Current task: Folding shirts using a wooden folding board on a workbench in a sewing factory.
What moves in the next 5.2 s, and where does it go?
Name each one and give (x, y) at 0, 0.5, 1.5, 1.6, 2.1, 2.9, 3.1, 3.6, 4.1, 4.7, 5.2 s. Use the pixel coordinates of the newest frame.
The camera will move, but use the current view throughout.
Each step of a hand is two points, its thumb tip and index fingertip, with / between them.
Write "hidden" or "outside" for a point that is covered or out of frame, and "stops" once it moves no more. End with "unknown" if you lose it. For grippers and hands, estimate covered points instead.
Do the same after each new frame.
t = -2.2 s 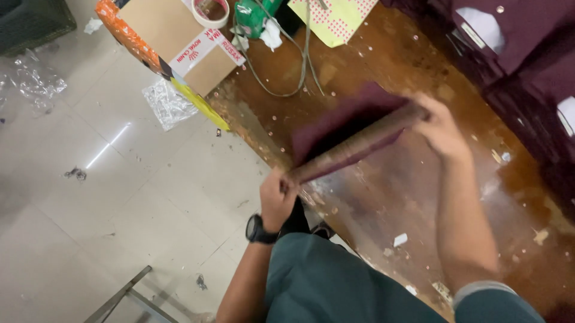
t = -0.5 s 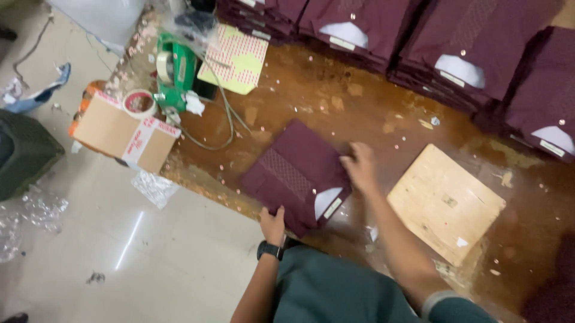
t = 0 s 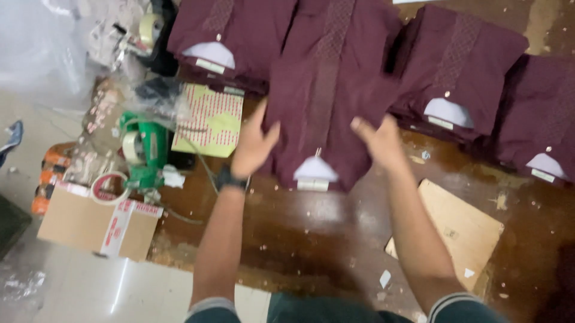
maroon shirt with patterned placket: (322, 121) (325, 54) stops
wooden folding board: (452, 233) (452, 233) (452, 233) (452, 233) (452, 233) (452, 233) (452, 233) (452, 233) (452, 233) (452, 233) (479, 226)
maroon shirt with patterned placket: hidden hidden outside outside outside outside outside (415, 318) (325, 202) (342, 209) (342, 209)
left hand: (277, 124)/(271, 94) (281, 142)/(279, 124) outside outside outside outside outside outside/(273, 318) (243, 218)/(239, 204) (352, 191)/(359, 178) (418, 218)/(446, 210)
right hand: (348, 118)/(360, 107) (375, 160)/(386, 144) outside outside outside outside outside (466, 224)/(477, 217) (371, 218)/(384, 206) (483, 239)/(497, 239) (469, 246)/(485, 259)

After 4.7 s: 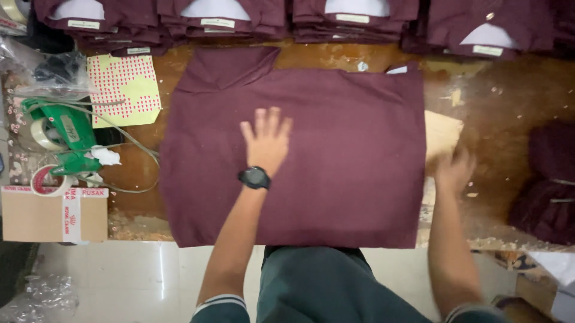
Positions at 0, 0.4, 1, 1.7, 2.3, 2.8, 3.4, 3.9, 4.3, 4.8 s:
wooden folding board: (438, 144) (440, 143) (427, 108) (206, 172) (168, 163) stops
maroon shirt with patterned placket: (296, 154) (296, 154) (296, 154) (296, 154) (302, 174) (303, 155) (298, 142) (297, 129) (289, 170) (288, 178)
left hand: (284, 137)/(287, 121) (351, 147)/(371, 131) (200, 215)/(191, 204) (139, 211)/(133, 202) (191, 280)/(193, 274) (168, 173)/(158, 160) (237, 174)/(238, 165) (189, 71)/(181, 79) (186, 184)/(184, 174) (240, 188)/(240, 167)
right hand: (443, 155)/(457, 151) (428, 165)/(449, 174) (448, 145)/(462, 145) (309, 216)/(316, 208) (375, 271)/(364, 257) (432, 215)/(426, 203) (389, 173)/(409, 170) (381, 84)/(381, 70) (398, 190)/(404, 188) (255, 170)/(255, 151)

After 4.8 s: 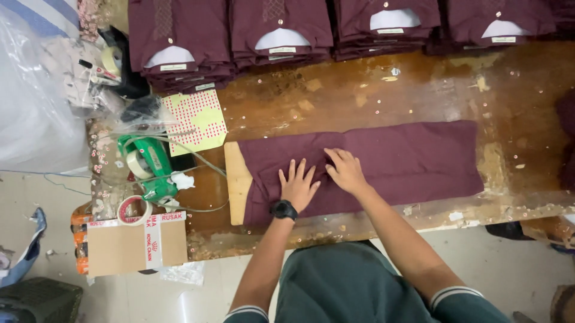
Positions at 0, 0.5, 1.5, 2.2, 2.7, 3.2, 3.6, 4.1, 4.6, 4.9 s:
wooden folding board: (236, 182) (236, 182) (236, 182) (236, 182) (236, 182) (232, 180) (352, 200) (351, 196) (358, 183) (427, 176)
maroon shirt with patterned placket: (359, 169) (360, 171) (342, 175) (314, 181) (275, 187) (265, 192) (300, 189) (300, 186) (302, 181) (313, 184)
left hand: (319, 183)/(315, 165) (342, 181)/(335, 168) (403, 205)/(395, 204) (385, 208)/(378, 200) (253, 220)/(252, 221) (246, 233)/(243, 239) (324, 247)/(323, 239) (319, 230)/(309, 232) (324, 229)/(314, 233) (325, 228)/(322, 228)
right hand: (327, 167)/(324, 151) (473, 138)/(486, 134) (413, 137)/(404, 124) (381, 172)/(376, 169) (233, 176)/(225, 170) (260, 152)/(257, 142) (347, 154)/(337, 157) (338, 157)/(334, 146) (368, 194)/(366, 195) (473, 187)/(472, 193)

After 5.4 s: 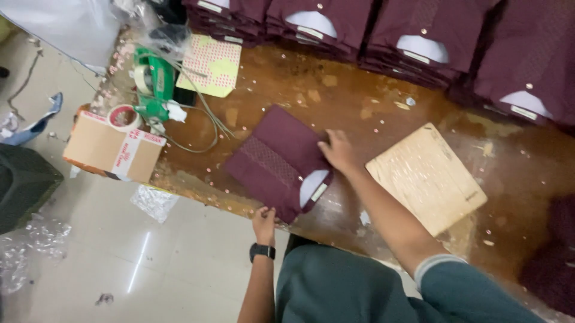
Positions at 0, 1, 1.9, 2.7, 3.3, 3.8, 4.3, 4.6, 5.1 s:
maroon shirt with patterned placket: (279, 163) (449, 4) hidden hidden hidden (442, 19) stops
maroon shirt with patterned placket: hidden hidden outside outside outside outside outside outside (380, 272)
left hand: (274, 207)/(268, 207) (392, 20)/(394, 2) (272, 318)/(263, 308) outside outside outside outside outside (368, 275)/(368, 276)
right hand: (322, 144)/(330, 131) (488, 18)/(509, 13) (274, 277)/(266, 268) outside outside outside/(285, 319) (373, 293)/(374, 278) (394, 321)/(403, 301) (392, 260)/(393, 248)

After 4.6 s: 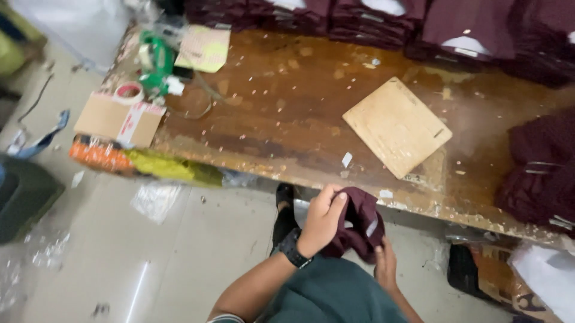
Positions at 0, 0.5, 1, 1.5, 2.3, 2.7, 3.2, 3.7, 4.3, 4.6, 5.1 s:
wooden folding board: (397, 127) (397, 127) (397, 127) (397, 127) (397, 127) (397, 127) (430, 130) (406, 72) (249, 119) (218, 114) (218, 114)
maroon shirt with patterned placket: (357, 224) (340, 167) (341, 207) (399, 169) (308, 114) (317, 119) (317, 119) (317, 119) (317, 119) (317, 119) (316, 127)
left hand: (343, 197)/(347, 200) (321, 145)/(324, 153) (355, 187)/(359, 190) (297, 173)/(297, 180) (242, 107)/(235, 97) (257, 93)/(251, 81) (350, 147)/(353, 133) (236, 145)/(229, 133) (200, 129)/(197, 121) (189, 147)/(191, 148) (219, 194)/(215, 192)
right hand: (375, 253)/(383, 238) (361, 183)/(362, 177) (373, 252)/(371, 251) (489, 82)/(487, 80) (365, 123)/(382, 119) (370, 116)/(376, 103) (425, 116)/(438, 118) (421, 81)/(434, 79) (267, 101)/(267, 88) unknown

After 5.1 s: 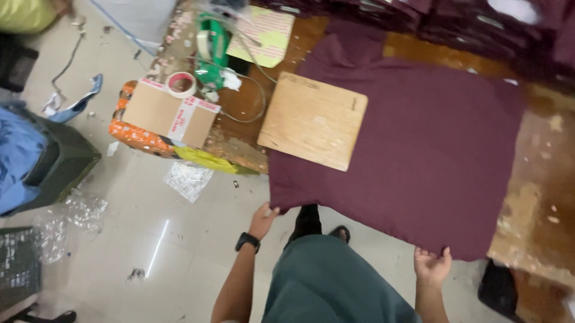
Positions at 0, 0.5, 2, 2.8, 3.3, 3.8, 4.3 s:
maroon shirt with patterned placket: (395, 148) (407, 123) (395, 136) (393, 143) (393, 143) (390, 141) (366, 133)
left hand: (278, 209)/(270, 203) (315, 109)/(307, 98) (314, 110)/(305, 98) (435, 150)/(449, 137) (485, 222)/(501, 194) (499, 211)/(507, 192) (412, 190)/(392, 188)
right hand: (447, 246)/(441, 238) (492, 185)/(506, 185) (493, 171)/(494, 164) (516, 170)/(521, 154) (513, 149)/(517, 135) (510, 145)/(509, 138) (469, 152)/(455, 143)

